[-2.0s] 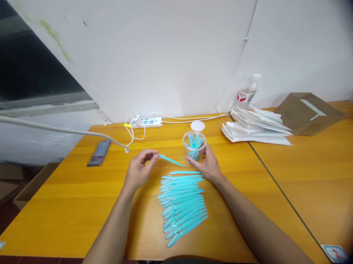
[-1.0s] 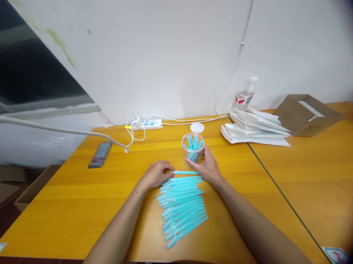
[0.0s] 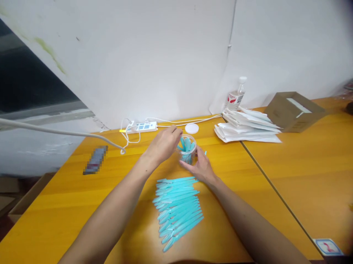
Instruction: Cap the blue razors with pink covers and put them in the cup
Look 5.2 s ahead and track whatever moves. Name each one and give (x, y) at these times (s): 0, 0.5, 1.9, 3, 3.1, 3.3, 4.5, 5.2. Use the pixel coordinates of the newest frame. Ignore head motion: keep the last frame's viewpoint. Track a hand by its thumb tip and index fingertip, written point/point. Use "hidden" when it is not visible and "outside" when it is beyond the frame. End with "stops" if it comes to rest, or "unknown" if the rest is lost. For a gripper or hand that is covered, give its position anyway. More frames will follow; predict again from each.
blue razor: (176, 180) (176, 180) (164, 143) hidden hidden hidden hidden hidden
blue razor: hidden hidden (176, 181) (168, 173) (167, 174) (170, 177) hidden hidden
blue razor: hidden hidden hidden (179, 180) (179, 180) (179, 180) (179, 180) (165, 171)
left hand: (182, 136)/(182, 139) (181, 145)/(177, 148) (141, 144)/(142, 139) (156, 172)/(156, 172) (153, 170)/(155, 169) (158, 180)/(160, 175) (163, 144)/(163, 140) (154, 171)/(155, 170)

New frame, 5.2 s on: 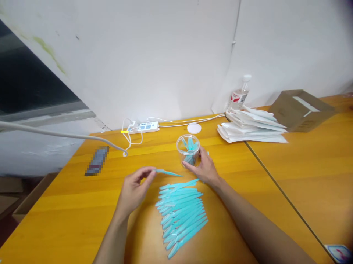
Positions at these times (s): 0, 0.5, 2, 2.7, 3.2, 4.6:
blue razor: (180, 184) (180, 184) (183, 182) (179, 140) hidden hidden
left hand: (156, 172)/(157, 171) (172, 142)/(171, 137) (175, 186)/(176, 187) (172, 135)/(175, 132) (165, 185)/(163, 185) (163, 186)/(163, 188)

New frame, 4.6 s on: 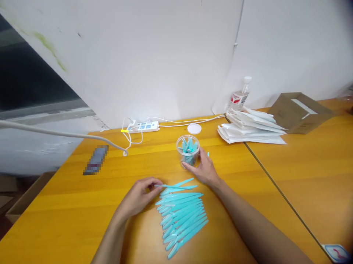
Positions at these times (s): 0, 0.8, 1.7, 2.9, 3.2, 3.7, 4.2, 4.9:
blue razor: (182, 189) (182, 189) (182, 189) (182, 145) hidden hidden hidden hidden
blue razor: hidden hidden hidden (179, 194) (179, 194) (167, 171) (187, 146) hidden
left hand: (163, 186)/(163, 188) (168, 185)/(165, 187) (178, 148)/(179, 142) (180, 140)/(183, 140) (169, 170)/(170, 165) (150, 176)/(153, 173) (186, 147)/(188, 136) (170, 134)/(173, 133)
right hand: (185, 163)/(192, 148) (185, 163)/(192, 147) (185, 163)/(192, 147) (184, 163)/(191, 147) (184, 164)/(191, 149) (184, 164)/(191, 148) (185, 164)/(191, 148) (189, 154)/(193, 151)

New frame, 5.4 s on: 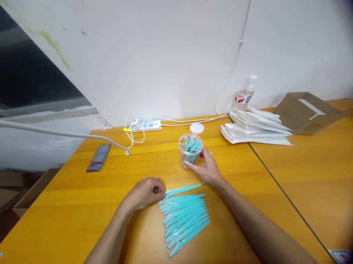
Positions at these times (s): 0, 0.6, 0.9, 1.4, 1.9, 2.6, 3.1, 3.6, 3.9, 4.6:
blue razor: (183, 189) (174, 187) (176, 149) hidden hidden hidden hidden hidden hidden hidden
blue razor: (211, 154) (211, 154) (211, 154) (211, 154) (208, 169) (197, 132) (193, 134) (190, 135) hidden hidden
blue razor: hidden (185, 194) (185, 194) (185, 194) (185, 194) (185, 194) (185, 194) (186, 191) (180, 185) (186, 146)
left hand: (163, 194)/(163, 196) (161, 181)/(161, 185) (155, 152)/(158, 144) (178, 140)/(180, 132) (172, 183)/(175, 185) (165, 180)/(165, 174) (165, 199)/(168, 195) (169, 194)/(172, 190) (163, 186)/(164, 187) (183, 141)/(186, 139)
right hand: (185, 163)/(192, 149) (185, 165)/(191, 149) (185, 165)/(190, 150) (188, 170)/(193, 146) (216, 170)/(207, 169) (195, 141)/(196, 140) (196, 155)/(198, 142) (182, 156)/(191, 139) (184, 156)/(194, 140) (183, 160)/(194, 142)

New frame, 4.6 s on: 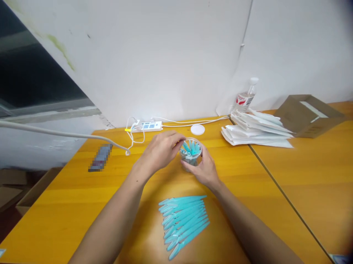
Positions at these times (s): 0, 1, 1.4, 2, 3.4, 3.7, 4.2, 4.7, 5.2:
blue razor: (185, 198) (184, 197) (181, 147) (188, 146) hidden hidden hidden hidden hidden
blue razor: hidden hidden hidden hidden (178, 195) (178, 195) (177, 196) (167, 152) hidden
left hand: (183, 141)/(186, 140) (171, 199)/(173, 201) (171, 138)/(176, 138) (188, 138)/(188, 141) (151, 162)/(150, 157) (175, 147)/(179, 143) (162, 198)/(165, 195) (149, 161)/(146, 147) (175, 164)/(177, 144)

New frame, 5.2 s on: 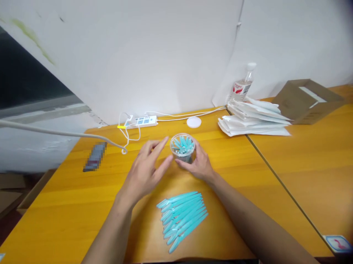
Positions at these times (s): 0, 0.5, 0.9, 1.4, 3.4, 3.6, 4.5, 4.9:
pile of blue razors: (182, 216) (185, 205) (182, 196) stops
blue razor: hidden hidden hidden hidden (159, 140) (179, 142) hidden hidden
blue razor: hidden (184, 188) (177, 177) (177, 177) (177, 177) (177, 177) (156, 140) (183, 142)
left hand: (170, 161)/(170, 139) (184, 216)/(189, 196) (174, 216)/(176, 202) (151, 203)/(154, 200) (145, 151)/(146, 140) (172, 141)/(176, 137) (146, 150)/(147, 145) (181, 146)/(183, 143)

